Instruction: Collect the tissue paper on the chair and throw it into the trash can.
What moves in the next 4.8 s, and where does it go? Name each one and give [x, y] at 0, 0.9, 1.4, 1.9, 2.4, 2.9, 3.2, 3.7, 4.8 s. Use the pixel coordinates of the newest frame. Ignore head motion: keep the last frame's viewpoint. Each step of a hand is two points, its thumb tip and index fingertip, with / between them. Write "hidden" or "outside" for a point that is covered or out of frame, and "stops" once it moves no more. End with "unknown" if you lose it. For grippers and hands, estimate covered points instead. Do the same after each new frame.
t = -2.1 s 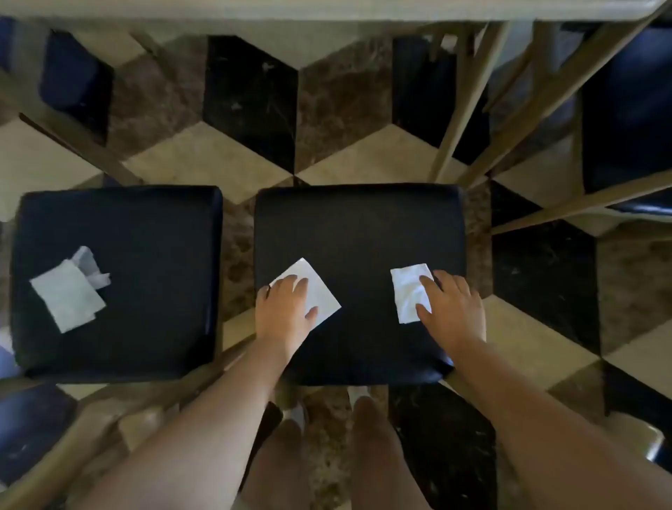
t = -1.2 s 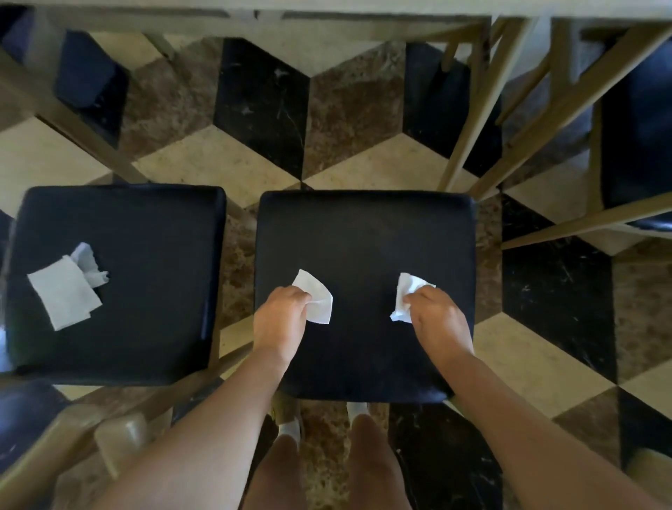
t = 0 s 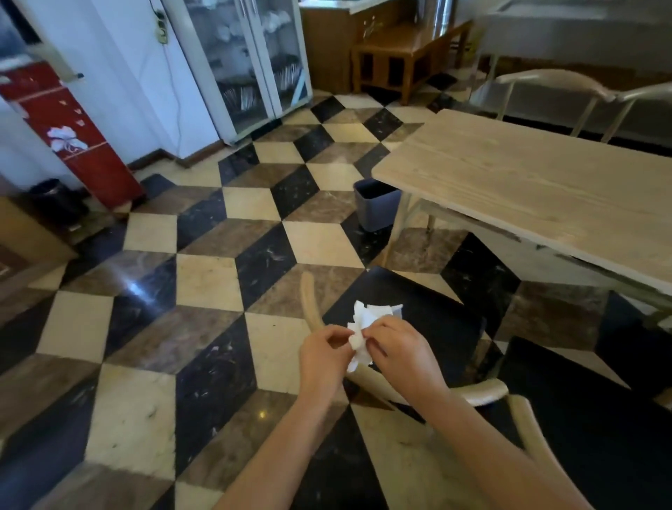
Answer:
flat white tissue: [356, 347] [333, 260] [348, 265] [354, 272] [348, 244] [292, 206] [251, 183] [260, 152] [360, 131]
wrinkled white tissue: [363, 322] [339, 247] [350, 257] [356, 264] [349, 237] [292, 199] [254, 177] [264, 147] [362, 133]
layered white tissues: [388, 313] [388, 313] [388, 313] [383, 322] [379, 265] [325, 205] [284, 183] [286, 156] [373, 138]
left hand: [354, 337]/[357, 333] [334, 252]/[335, 252] [343, 262]/[342, 260] [349, 270]/[348, 268] [342, 243]/[339, 241] [286, 207]/[281, 205] [242, 181]/[245, 182] [255, 150]/[257, 149] [356, 131]/[358, 133]
right hand: [365, 339]/[360, 340] [340, 254]/[338, 250] [374, 314]/[380, 298] [384, 330]/[382, 322] [385, 268]/[381, 269] [329, 203]/[328, 201] [288, 186]/[285, 184] [290, 158]/[288, 156] [376, 137]/[378, 137]

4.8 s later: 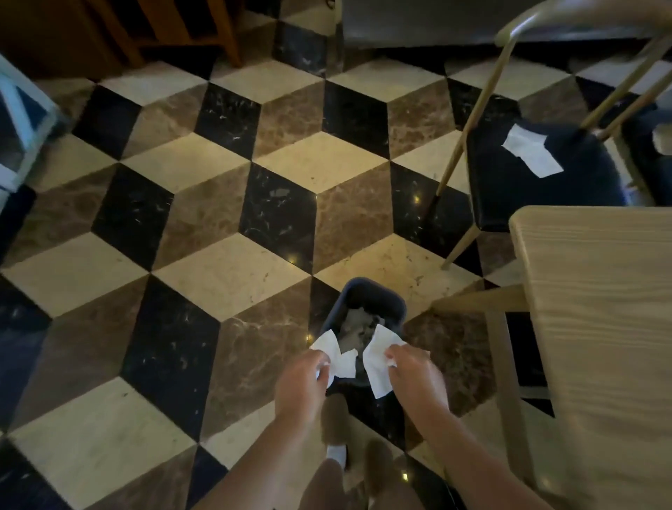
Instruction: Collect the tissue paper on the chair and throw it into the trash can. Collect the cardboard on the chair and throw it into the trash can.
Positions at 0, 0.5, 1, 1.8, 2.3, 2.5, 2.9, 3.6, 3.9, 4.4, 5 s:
flat white tissue: [332, 355] [337, 328] hidden hidden hidden hidden hidden hidden hidden hidden hidden
wrinkled white tissue: [344, 364] [345, 338] hidden hidden hidden hidden hidden hidden hidden hidden hidden
layered white tissues: [381, 359] [367, 331] [349, 310] hidden hidden hidden hidden hidden hidden hidden hidden
left hand: [325, 365]/[330, 360] [343, 337]/[345, 331] [331, 303]/[326, 296] [197, 57]/[186, 48] outside outside outside outside outside outside outside
right hand: [391, 359]/[387, 342] [371, 332]/[367, 325] [358, 298]/[361, 293] [228, 51]/[241, 35] outside outside outside outside outside outside outside

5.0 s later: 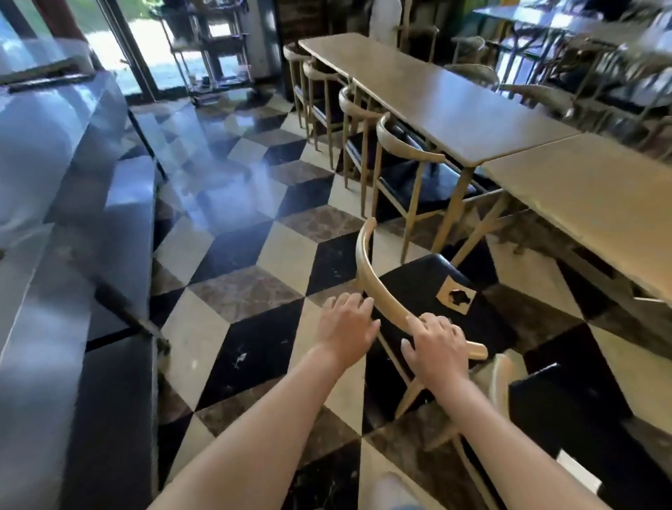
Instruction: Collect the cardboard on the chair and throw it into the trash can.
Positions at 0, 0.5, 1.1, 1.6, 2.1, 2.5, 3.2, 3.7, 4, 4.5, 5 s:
cardboard square with hole: [456, 295] [456, 295] [456, 295] [456, 295] [457, 290] [472, 269] [511, 247] [577, 308] outside [613, 393] [591, 396]
cardboard piece with flaps: [440, 340] [440, 340] [440, 340] [440, 340] [437, 329] [460, 288] [515, 269] [587, 334] [654, 402] [590, 410] [570, 413]
long white tissues: [579, 471] [579, 471] [579, 471] [579, 471] [579, 471] [579, 471] [579, 471] [579, 471] [579, 471] [579, 471] [562, 504]
left hand: [379, 318]/[372, 305] [441, 266]/[438, 253] [449, 271]/[449, 266] [444, 294]/[433, 285] [439, 291]/[439, 290] [455, 264]/[456, 269] [524, 250]/[523, 259] [585, 311]/[587, 316] [631, 371]/[641, 375] [573, 389]/[577, 387] [554, 393]/[560, 391]
right hand: [403, 342]/[410, 323] [455, 282]/[465, 274] [461, 304]/[472, 303] [440, 334]/[462, 331] [449, 327]/[452, 326] [474, 286]/[470, 283] [529, 251]/[526, 250] [600, 320]/[606, 314] outside [597, 509]/[598, 479] [580, 508]/[576, 490]

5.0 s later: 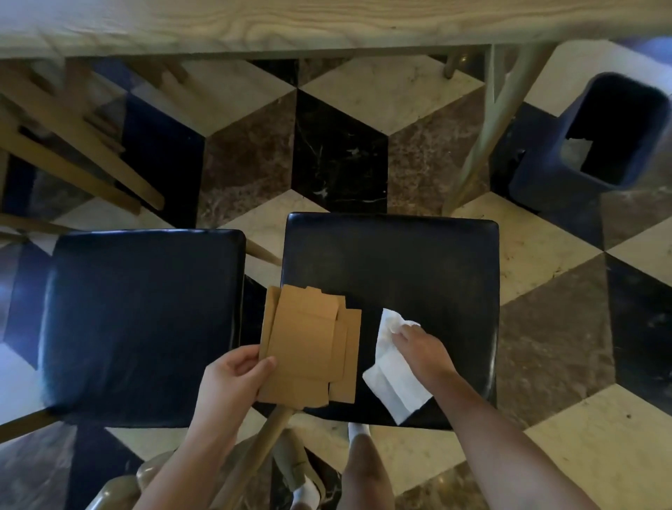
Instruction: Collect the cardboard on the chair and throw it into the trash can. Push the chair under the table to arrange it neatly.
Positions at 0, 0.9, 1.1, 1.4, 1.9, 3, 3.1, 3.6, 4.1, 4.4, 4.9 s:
cardboard square with hole: [289, 341] [298, 378] [344, 437] outside outside outside outside [611, 133] outside hidden hidden
cardboard piece with flaps: [310, 347] [331, 383] [387, 449] outside outside outside outside [620, 137] outside hidden hidden
long white tissues: [397, 366] [451, 356] [551, 426] outside outside outside outside [635, 134] outside hidden hidden
left hand: [272, 357]/[274, 346] [284, 399]/[284, 388] [328, 472]/[324, 446] outside outside outside outside [603, 139]/[608, 137] outside outside outside
right hand: [408, 349]/[396, 330] [482, 342]/[477, 339] [619, 414]/[615, 417] outside unknown

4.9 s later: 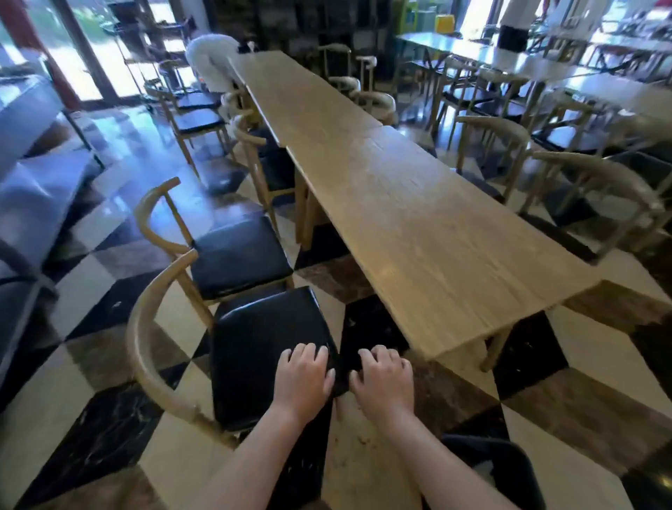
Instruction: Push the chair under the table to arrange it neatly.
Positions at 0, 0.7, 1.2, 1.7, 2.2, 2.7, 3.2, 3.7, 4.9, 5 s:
wooden chair with black seat: [231, 254] [231, 254] [231, 254] [231, 254] [231, 254] [231, 254] [228, 251] [250, 241] [304, 221] [306, 222]
left hand: [333, 382]/[322, 361] [49, 449]/[47, 429] outside [12, 257]/[15, 251] [63, 213]/[74, 203] [124, 198]/[138, 192] [137, 200]/[147, 202] [169, 192]/[177, 195] [258, 169]/[263, 172] [261, 171]/[265, 173]
right hand: [351, 373]/[360, 357] [95, 426]/[118, 403] [52, 320]/[67, 312] [59, 250]/[75, 244] [91, 218]/[108, 215] [131, 205]/[146, 201] [136, 213]/[147, 215] [169, 204]/[179, 205] [261, 181]/[268, 183] [263, 182]/[270, 183]

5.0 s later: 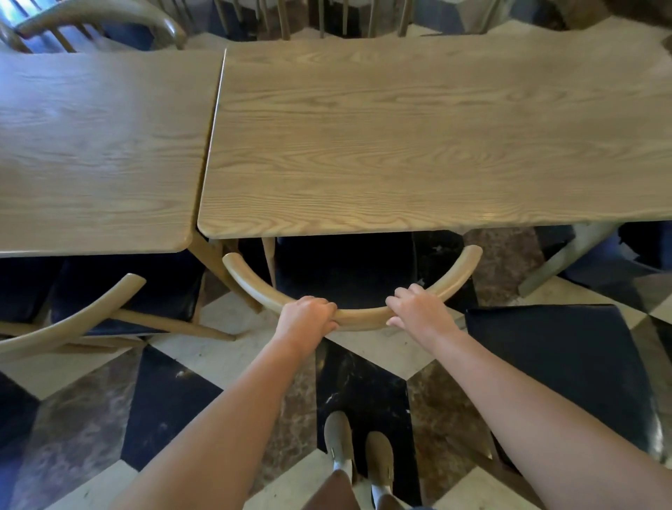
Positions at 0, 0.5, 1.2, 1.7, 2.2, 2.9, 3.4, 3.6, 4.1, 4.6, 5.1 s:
wooden chair with black seat: [567, 373] [567, 373] [567, 373] [567, 373] [564, 397] [526, 318] [509, 282] [502, 277] [499, 276] [473, 268] [473, 268]
left hand: [339, 315]/[333, 308] [346, 321]/[341, 298] [623, 488]/[591, 448] outside outside outside [665, 343]/[639, 325] [634, 331]/[618, 315] [642, 317]/[623, 290] outside outside
right hand: [385, 317]/[389, 303] [386, 321]/[392, 302] [652, 471]/[654, 449] outside outside outside outside outside outside outside outside

